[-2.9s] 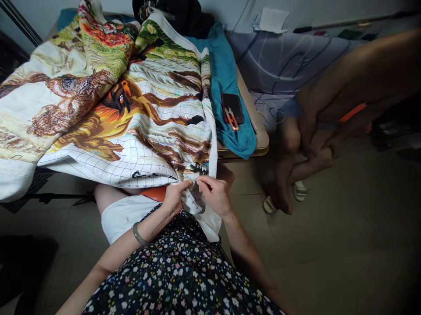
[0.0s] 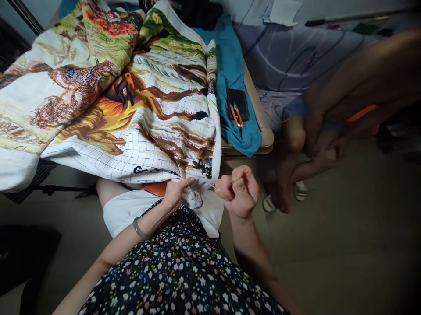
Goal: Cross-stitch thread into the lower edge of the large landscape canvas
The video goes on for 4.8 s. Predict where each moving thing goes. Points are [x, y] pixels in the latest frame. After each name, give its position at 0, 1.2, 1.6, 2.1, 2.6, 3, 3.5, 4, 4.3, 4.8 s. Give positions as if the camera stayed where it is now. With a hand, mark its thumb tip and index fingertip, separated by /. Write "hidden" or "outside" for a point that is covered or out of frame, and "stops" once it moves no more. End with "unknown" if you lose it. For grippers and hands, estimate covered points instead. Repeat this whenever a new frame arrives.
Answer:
needle with pale thread: [233, 182] [251, 163] [235, 162] [199, 177] stops
right hand: [239, 179]/[236, 183] [257, 160]/[252, 162] [236, 164]/[236, 163] [204, 178]/[199, 177] [203, 179]/[198, 177] [202, 181]/[197, 180] [202, 181]/[196, 180] [200, 182]/[196, 174] [199, 182]/[196, 183] [199, 181]/[195, 182]

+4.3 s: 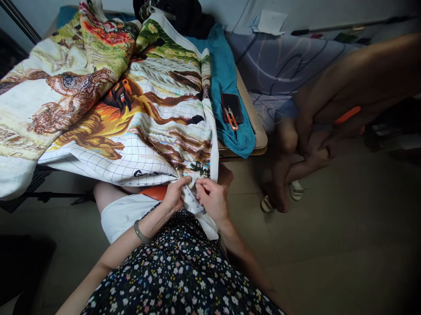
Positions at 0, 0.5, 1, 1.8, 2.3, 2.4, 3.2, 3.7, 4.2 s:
needle with pale thread: [196, 181] [195, 181] [197, 178] [193, 183] [192, 182] [193, 180] [235, 169] [196, 180] [196, 180]
right hand: [197, 184]/[194, 186] [197, 183]/[193, 185] [197, 181]/[196, 177] [194, 185]/[192, 187] [195, 182]/[195, 184] [196, 178]/[196, 179] [239, 167]/[235, 173] [199, 184]/[193, 181] [197, 183]/[193, 182]

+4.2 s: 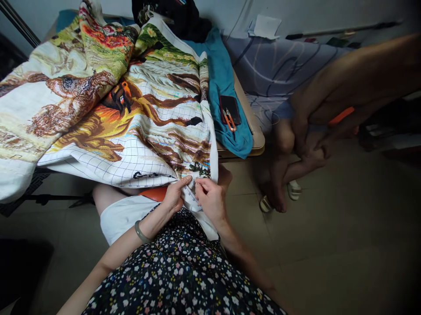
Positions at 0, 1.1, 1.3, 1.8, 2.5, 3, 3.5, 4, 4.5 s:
needle with pale thread: [195, 180] [193, 182] [193, 181] [194, 179] [196, 174] [222, 173] [195, 180] stops
right hand: [197, 184]/[192, 183] [195, 185]/[193, 186] [195, 184]/[192, 185] [194, 181]/[198, 180] [201, 170]/[200, 174] [222, 167]/[222, 173] [200, 184]/[194, 182] [198, 183]/[193, 182] [195, 185]/[193, 186]

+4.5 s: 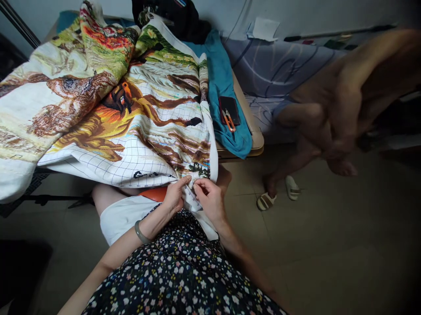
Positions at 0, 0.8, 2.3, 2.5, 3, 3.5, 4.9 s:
needle with pale thread: [194, 181] [194, 181] [193, 181] [193, 181] [193, 181] [193, 181] [221, 181]
right hand: [195, 185]/[193, 186] [196, 184]/[193, 186] [196, 183]/[192, 185] [196, 182]/[192, 184] [195, 183]/[192, 185] [195, 183]/[192, 185] [224, 174]/[223, 181]

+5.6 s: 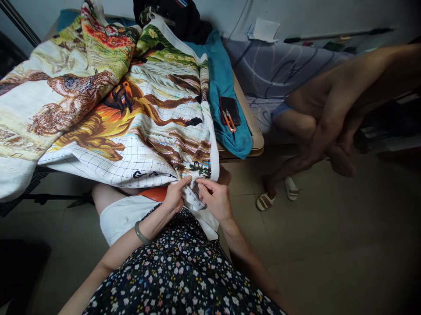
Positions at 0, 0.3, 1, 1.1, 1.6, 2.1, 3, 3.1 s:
needle with pale thread: [196, 180] [195, 180] [194, 182] [194, 181] [195, 176] [226, 175] [196, 181] [196, 181]
right hand: [200, 184]/[194, 180] [198, 183]/[194, 183] [196, 183]/[195, 185] [195, 182]/[196, 184] [199, 175]/[196, 178] [246, 163]/[241, 169] [199, 184]/[194, 182] [199, 184]/[194, 181]

